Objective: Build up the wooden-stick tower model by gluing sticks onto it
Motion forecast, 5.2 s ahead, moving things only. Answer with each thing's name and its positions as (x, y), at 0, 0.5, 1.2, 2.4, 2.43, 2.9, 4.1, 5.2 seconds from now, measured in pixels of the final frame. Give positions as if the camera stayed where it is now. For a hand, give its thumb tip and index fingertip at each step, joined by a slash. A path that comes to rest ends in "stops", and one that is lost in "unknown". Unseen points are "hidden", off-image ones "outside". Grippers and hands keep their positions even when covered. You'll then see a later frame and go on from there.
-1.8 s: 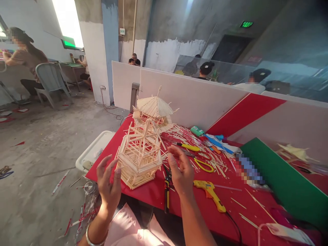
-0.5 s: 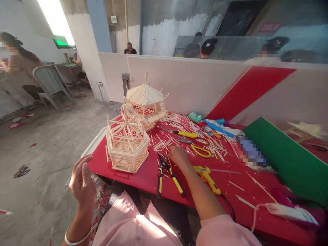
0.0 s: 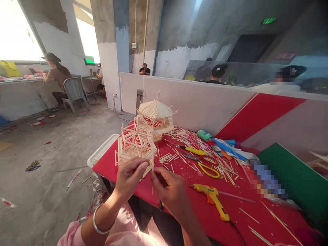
thin wooden stick: (152, 174) (144, 142) (141, 134) stops
left hand: (145, 164)/(148, 164) (133, 139)/(134, 141) (142, 122)/(131, 132) (141, 122)/(136, 128) stops
right hand: (152, 173)/(151, 175) (146, 157)/(145, 159) (145, 152)/(144, 155) (142, 147)/(143, 142) (141, 147)/(143, 142) (144, 146)/(144, 143) (146, 148)/(144, 150) (145, 149)/(143, 150)

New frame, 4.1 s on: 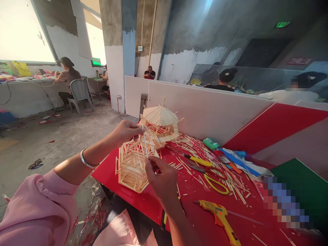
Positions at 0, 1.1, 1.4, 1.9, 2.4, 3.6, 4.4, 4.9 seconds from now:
thin wooden stick: (145, 145) (145, 145) (145, 145) (145, 145) (145, 145) (197, 197) (173, 176) (179, 179)
black and yellow cutting pliers: (170, 208) (170, 208) (170, 208) (170, 208) (170, 208) (170, 208) (183, 206) (192, 226)
left hand: (145, 130)/(141, 137) (146, 131)/(141, 137) (145, 130)/(140, 138) (148, 131)/(139, 138) (150, 131)/(140, 138) (182, 200)/(185, 205) (171, 186)/(169, 190) (176, 186)/(174, 192)
right hand: (148, 160)/(146, 161) (147, 161)/(146, 161) (147, 161)/(146, 161) (148, 161)/(146, 161) (148, 161)/(146, 161) (228, 225)/(221, 211) (189, 211)/(186, 197) outside/(180, 231)

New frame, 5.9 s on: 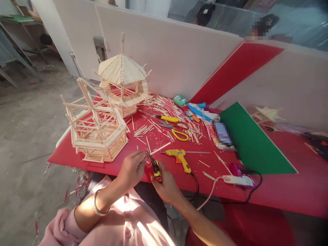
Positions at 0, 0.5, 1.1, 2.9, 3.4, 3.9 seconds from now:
thin wooden stick: (158, 150) (154, 152) (152, 154) (136, 151) (115, 159) (77, 112)
black and yellow cutting pliers: (155, 168) (156, 172) (158, 181) (145, 155) stops
yellow hot glue gun: (179, 156) (179, 156) (179, 156) (178, 155) (187, 146) (134, 84)
left hand: (145, 158)/(145, 165) (144, 160)/(140, 169) (143, 161)/(138, 170) (142, 160)/(140, 166) (118, 166)/(120, 170) (87, 121)/(79, 137)
right hand: (152, 175)/(151, 167) (159, 185)/(152, 172) (158, 200)/(152, 188) (181, 162)/(181, 159) (183, 160)/(182, 155) (124, 99)/(141, 90)

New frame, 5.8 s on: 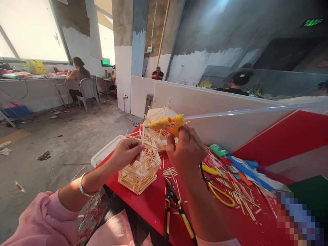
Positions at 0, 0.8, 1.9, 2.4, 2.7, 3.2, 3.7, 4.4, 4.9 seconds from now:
yellow hot glue gun: (169, 124) (174, 144) (173, 146) (208, 185) (212, 199) (221, 233) stops
right hand: (175, 135)/(177, 125) (178, 152)/(182, 145) (177, 156)/(182, 148) (206, 194)/(214, 193) unknown

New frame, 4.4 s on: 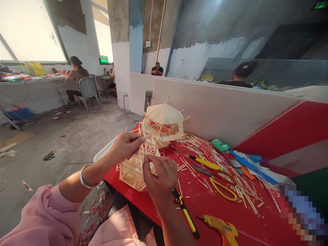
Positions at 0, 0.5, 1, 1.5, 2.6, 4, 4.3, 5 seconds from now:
left hand: (148, 139)/(135, 151) (147, 140)/(135, 151) (144, 139)/(137, 148) (143, 148)/(144, 152) (142, 132)/(142, 135) stops

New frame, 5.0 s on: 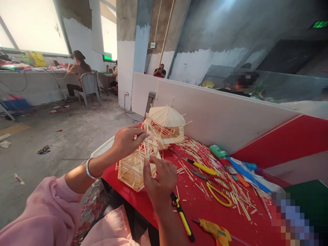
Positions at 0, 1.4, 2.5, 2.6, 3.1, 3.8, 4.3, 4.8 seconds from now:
hexagonal stick tower with open roof frame: (137, 163) (137, 163) (137, 153) (137, 153) (137, 150) (138, 150) (139, 148) (139, 147)
left hand: (147, 133)/(146, 137) (146, 133)/(145, 137) (122, 155)/(123, 156) (118, 156)/(120, 162) (125, 160)/(125, 159) (139, 176)/(145, 153) (141, 174)/(147, 153) (141, 173)/(146, 153)
right hand: (148, 161)/(150, 158) (149, 161)/(148, 159) (146, 160)/(152, 153) (147, 160)/(153, 153) (149, 160)/(155, 154) (147, 171)/(152, 153) stops

